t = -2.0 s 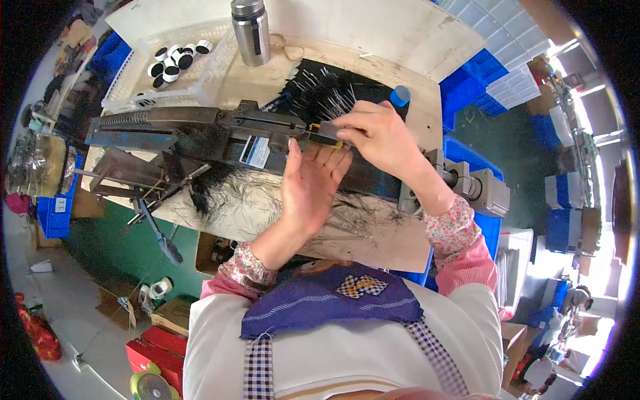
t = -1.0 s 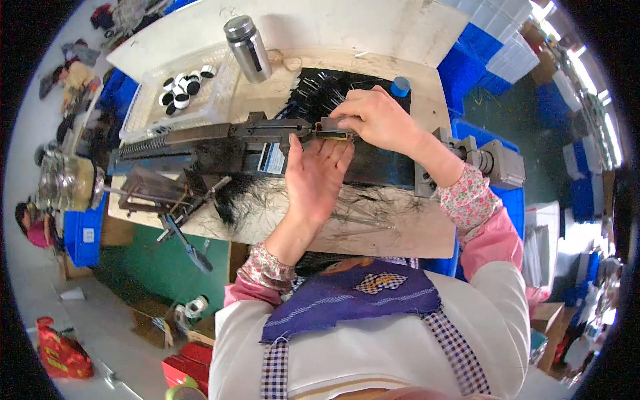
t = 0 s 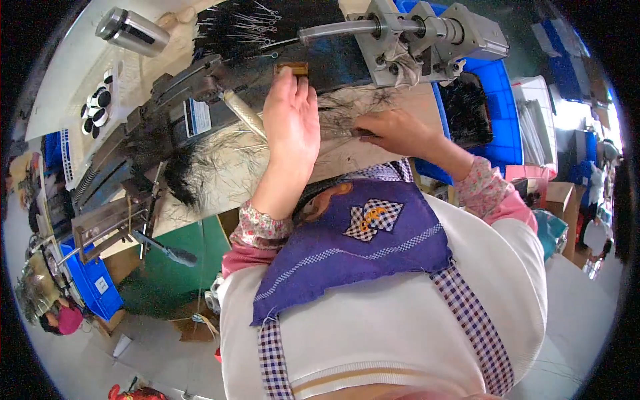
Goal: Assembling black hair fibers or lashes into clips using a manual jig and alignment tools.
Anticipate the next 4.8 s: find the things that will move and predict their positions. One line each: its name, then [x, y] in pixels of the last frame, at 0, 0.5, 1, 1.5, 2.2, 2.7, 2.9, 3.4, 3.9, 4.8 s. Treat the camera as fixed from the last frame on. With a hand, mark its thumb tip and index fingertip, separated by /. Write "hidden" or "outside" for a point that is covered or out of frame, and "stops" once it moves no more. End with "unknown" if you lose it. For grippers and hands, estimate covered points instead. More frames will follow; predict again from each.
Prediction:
small yellow fiber holder: [292, 70] [299, 71] [299, 71] [299, 71] [299, 71] [299, 71] [299, 71] [299, 71] [298, 68] [344, 31]
pale wrapped jig clamp lever: [243, 112] [243, 112] [243, 112] [243, 112] [243, 112] [243, 112] [243, 112] [227, 117] stops
blue-handled wire bending lever: [178, 255] [159, 285] [177, 256] stops
small flat dark alignment plate: [361, 132] [369, 124] [392, 54] hidden hidden [257, 34] [229, 54] [229, 59] [268, 40] [370, 14]
U-shaped metal wire: hidden hidden [333, 94] [237, 71] [322, 61] [229, 52] [216, 62] [217, 67] [266, 47] [244, 58]
twisted wire brush with black bristles: [280, 43] [280, 43] [280, 43] [262, 43] [251, 0] hidden hidden hidden hidden hidden
left hand: [269, 75]/[286, 71] [163, 275]/[145, 293] [295, 153]/[260, 106] [272, 99]/[291, 109] [311, 80]/[313, 85] [215, 72]/[219, 56] [228, 120]/[257, 110] [259, 112]/[244, 108] [163, 175]/[175, 169] [278, 43]/[290, 54]
right hand: [368, 136]/[362, 125] [365, 134]/[363, 120] [359, 64]/[351, 54] [294, 36]/[285, 32] [259, 0]/outside [248, 53]/[239, 46] [224, 68]/[219, 58] [228, 66]/[223, 57] [308, 60]/[305, 50] [345, 15]/[345, 11]

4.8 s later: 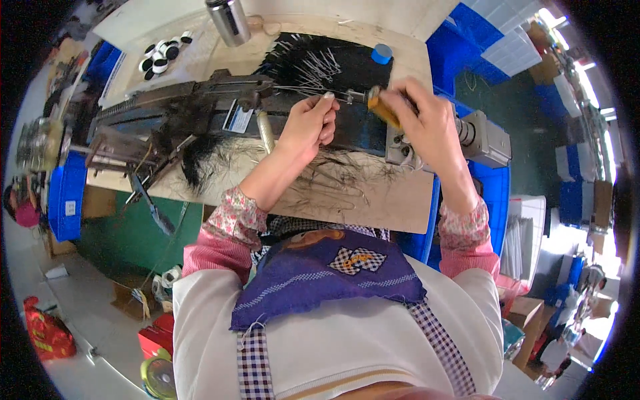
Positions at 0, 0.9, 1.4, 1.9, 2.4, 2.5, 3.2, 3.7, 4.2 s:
small yellow fiber holder: [383, 108] [315, 87] [291, 88] [296, 90] [284, 87] [296, 87] [297, 90] [305, 108] [312, 124]
small flat dark alignment plate: [408, 102] [330, 61] [315, 72] [298, 86] [300, 73] [300, 71] [301, 81] hidden hidden
U-shaped metal wire: [300, 91] [283, 85] [277, 83] [269, 79] [269, 79] [269, 79] [269, 79] hidden hidden
left hand: [331, 93]/[335, 107] [300, 86]/[314, 103] [258, 85]/[311, 82] [258, 93]/[307, 89] [253, 87]/[305, 87] [247, 90]/[299, 86] [253, 86]/[302, 85] [257, 79]/[289, 90] [329, 134]/[343, 130]
right hand: [390, 96]/[392, 92] [319, 77]/[316, 81] [319, 102]/[302, 79] [311, 86]/[308, 81] [303, 94]/[294, 87] [309, 73]/[305, 67] [313, 77]/[307, 70] [307, 90]/[307, 80] [364, 221]/[361, 211]

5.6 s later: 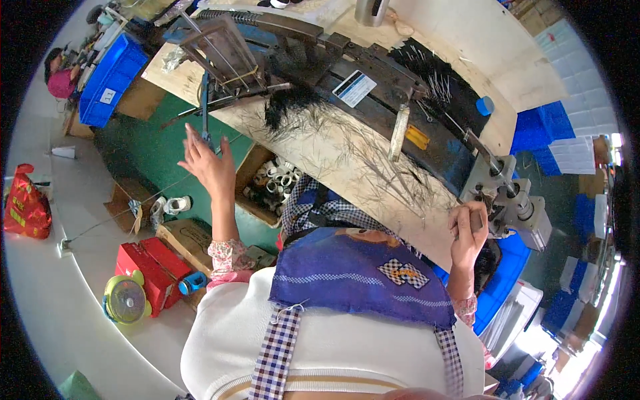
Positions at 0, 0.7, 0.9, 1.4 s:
blue-handled wire bending lever: [207, 143] [207, 143] [222, 142] [260, 147]
U-shaped metal wire: hidden [174, 128] [235, 112] [405, 105]
left hand: [222, 139]/[186, 126] [207, 140]/[209, 135] [226, 145]/[230, 142] [407, 136]/[415, 141]
right hand: [464, 208]/[462, 211] [501, 193]/[497, 183] [490, 169]/[485, 165] [458, 124]/[460, 119]

